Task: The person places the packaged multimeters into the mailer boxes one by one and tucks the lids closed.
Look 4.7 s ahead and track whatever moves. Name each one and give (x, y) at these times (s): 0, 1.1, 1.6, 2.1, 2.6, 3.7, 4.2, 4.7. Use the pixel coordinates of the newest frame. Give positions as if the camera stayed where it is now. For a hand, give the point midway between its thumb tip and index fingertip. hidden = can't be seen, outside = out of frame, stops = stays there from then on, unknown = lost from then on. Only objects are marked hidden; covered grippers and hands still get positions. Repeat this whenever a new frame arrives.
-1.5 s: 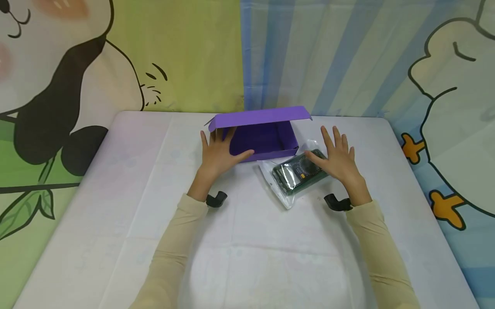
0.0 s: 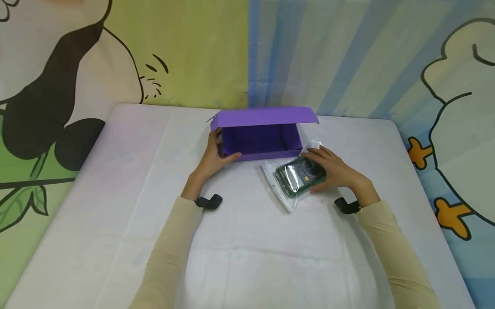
bagged green multimeter: (299, 176) (299, 183) (297, 185) (296, 161) (283, 146) (261, 141) (254, 143) (253, 141)
right hand: (305, 174) (304, 183) (301, 185) (301, 164) (289, 149) (271, 135) (262, 137) (259, 136)

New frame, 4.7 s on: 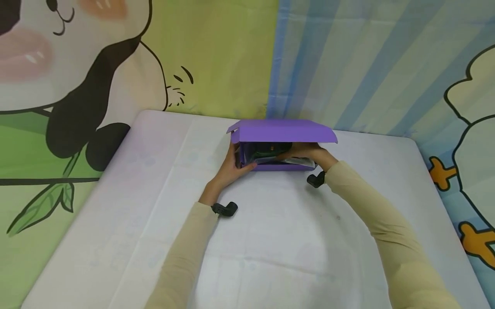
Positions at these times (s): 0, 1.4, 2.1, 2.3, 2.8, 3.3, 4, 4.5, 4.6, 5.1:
purple mailer box: (277, 146) (278, 145) (278, 146) (278, 145) (278, 145) (281, 146) (281, 141) (281, 139) stops
left hand: (244, 149) (244, 147) (244, 148) (244, 148) (243, 146) (239, 139) (236, 127) (236, 123) (236, 123) (240, 120)
right hand: (277, 146) (279, 147) (287, 153) (287, 157) (311, 156) (329, 136) (326, 123) (327, 119) (327, 120) (326, 115)

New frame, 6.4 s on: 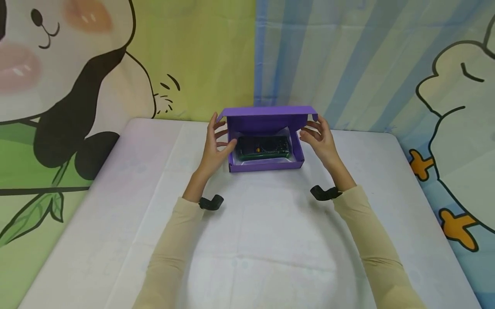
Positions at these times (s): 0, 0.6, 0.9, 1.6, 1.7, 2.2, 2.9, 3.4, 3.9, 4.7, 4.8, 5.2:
left hand: (223, 126) (224, 113) (225, 115) (226, 119) (227, 118) (227, 119) (228, 132) (226, 135) (227, 145) (227, 153) (227, 154) (228, 158)
right hand: (307, 122) (313, 108) (310, 109) (309, 116) (310, 115) (309, 115) (308, 126) (307, 130) (306, 137) (305, 144) stops

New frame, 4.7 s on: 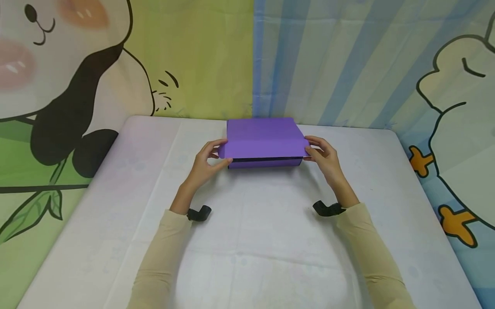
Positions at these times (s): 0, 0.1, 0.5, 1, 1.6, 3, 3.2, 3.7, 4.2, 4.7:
left hand: (226, 151) (226, 152) (227, 155) (227, 160) (227, 160) (231, 170) (229, 169) (229, 167) (230, 162) (230, 162)
right hand: (304, 141) (304, 142) (304, 145) (304, 151) (303, 155) (299, 164) (299, 164) (300, 163) (297, 163) (296, 161)

